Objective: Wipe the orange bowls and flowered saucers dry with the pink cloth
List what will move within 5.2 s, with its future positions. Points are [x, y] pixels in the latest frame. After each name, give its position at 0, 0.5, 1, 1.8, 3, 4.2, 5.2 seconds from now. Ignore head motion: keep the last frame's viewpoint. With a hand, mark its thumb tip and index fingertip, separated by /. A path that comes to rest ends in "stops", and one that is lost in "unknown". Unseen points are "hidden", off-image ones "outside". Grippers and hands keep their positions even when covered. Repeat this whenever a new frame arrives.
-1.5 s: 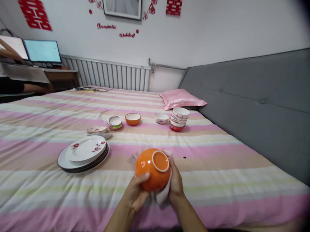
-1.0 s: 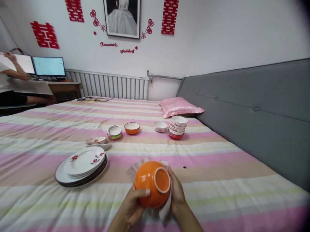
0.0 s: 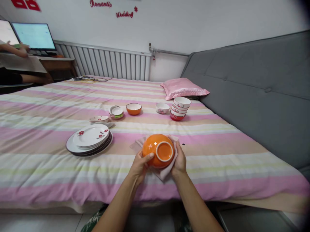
orange ceramic bowl: [158, 151] [154, 152] [147, 149] [148, 153] [144, 150] [139, 149] [139, 148]
pink cloth: [168, 167] [169, 158] [172, 145] [150, 144] [158, 162] [155, 150] hidden
left hand: [155, 153]/[154, 145] [138, 142]/[144, 141] [134, 142]/[139, 143] [142, 144]/[149, 147] [131, 143]/[137, 142] [123, 145]/[135, 142] [125, 144]/[132, 142]
right hand: [176, 141]/[169, 137] [175, 140]/[167, 139] [191, 136]/[180, 131] [151, 150]/[146, 142] [158, 145]/[154, 138] [145, 159]/[153, 141] unknown

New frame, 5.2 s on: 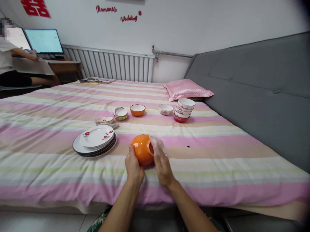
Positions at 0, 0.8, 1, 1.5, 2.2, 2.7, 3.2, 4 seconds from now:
pink cloth: hidden [153, 148] [152, 148] [152, 147] [154, 147] [157, 153] [154, 150] [158, 157]

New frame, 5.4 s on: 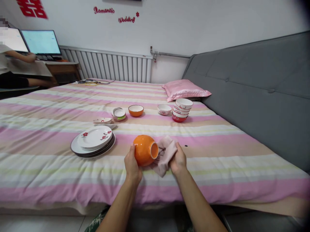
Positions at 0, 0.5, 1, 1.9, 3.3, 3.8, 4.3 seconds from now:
orange ceramic bowl: [145, 150] [144, 150] [145, 150] [146, 150] [144, 149] [138, 148] [136, 150]
pink cloth: [165, 155] [151, 146] [149, 146] [160, 157] [148, 150] [150, 150] [152, 152]
left hand: [133, 143]/[138, 144] [138, 144]/[142, 145] [139, 144]/[143, 145] [137, 143]/[140, 144] [138, 143]/[141, 146] [129, 144]/[135, 144] [125, 147]/[134, 144]
right hand: [176, 141]/[169, 142] [155, 157]/[149, 145] [149, 159]/[143, 147] [165, 148]/[159, 153] [148, 159]/[147, 144] [140, 164]/[137, 151] [143, 167]/[138, 155]

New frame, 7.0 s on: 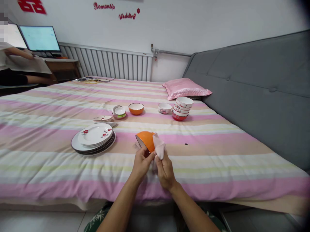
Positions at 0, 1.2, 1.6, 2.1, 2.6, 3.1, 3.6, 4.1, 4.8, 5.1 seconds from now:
orange ceramic bowl: [146, 142] [152, 155] [153, 155] [148, 151] [145, 154] [146, 152] [149, 150] [149, 151] [148, 151] [151, 149]
pink cloth: hidden [159, 158] [161, 159] [160, 161] [152, 146] [155, 155] [159, 163] [157, 164] [158, 161] [162, 158]
left hand: [158, 153]/[157, 146] [148, 175]/[154, 178] [144, 173]/[155, 174] [139, 157]/[144, 152] [140, 156]/[143, 153] [140, 157]/[144, 152] [140, 157]/[145, 151] [150, 150]/[147, 146] [148, 147]/[142, 154] [147, 146]/[145, 150]

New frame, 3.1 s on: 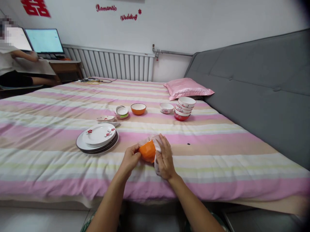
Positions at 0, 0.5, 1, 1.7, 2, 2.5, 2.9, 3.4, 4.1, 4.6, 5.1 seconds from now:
orange ceramic bowl: [149, 151] [152, 149] [152, 150] [151, 150] [155, 148] [151, 153] [150, 154] [151, 151] [151, 154] [148, 156] [151, 152]
pink cloth: [158, 154] [162, 162] [161, 163] [161, 160] [165, 157] [157, 146] [154, 147] [160, 158] [159, 153] [151, 147] [161, 160]
left hand: [143, 156]/[147, 151] [143, 156]/[148, 150] [154, 149]/[150, 146] [151, 147]/[145, 153] [151, 145]/[148, 150] [147, 142]/[147, 147] [142, 142]/[144, 154] [139, 141]/[138, 154] [139, 142]/[139, 155] [142, 142]/[141, 154] [140, 142]/[138, 155]
right hand: [157, 152]/[155, 139] [167, 144]/[163, 136] [164, 146]/[162, 136] [165, 148]/[163, 137] [169, 148]/[170, 135] [155, 159]/[151, 145] [149, 162]/[146, 147] [164, 146]/[159, 137] [160, 149]/[157, 136] [148, 157]/[142, 145] [164, 143]/[158, 137]

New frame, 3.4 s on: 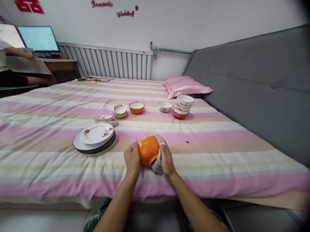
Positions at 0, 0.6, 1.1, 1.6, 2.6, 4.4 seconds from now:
orange ceramic bowl: [149, 150] [149, 153] [146, 155] [149, 152] [141, 148] [136, 144]
pink cloth: [159, 157] [157, 152] [149, 146] [159, 159] [153, 151] [156, 158]
left hand: [137, 140]/[136, 153] [137, 142]/[137, 154] [140, 142]/[139, 154] [138, 141]/[136, 154] [128, 143]/[130, 146] [138, 143]/[126, 138]
right hand: [163, 145]/[157, 136] [158, 147]/[156, 135] [146, 157]/[140, 145] [162, 142]/[156, 135] [153, 155]/[153, 140] [161, 148]/[154, 150]

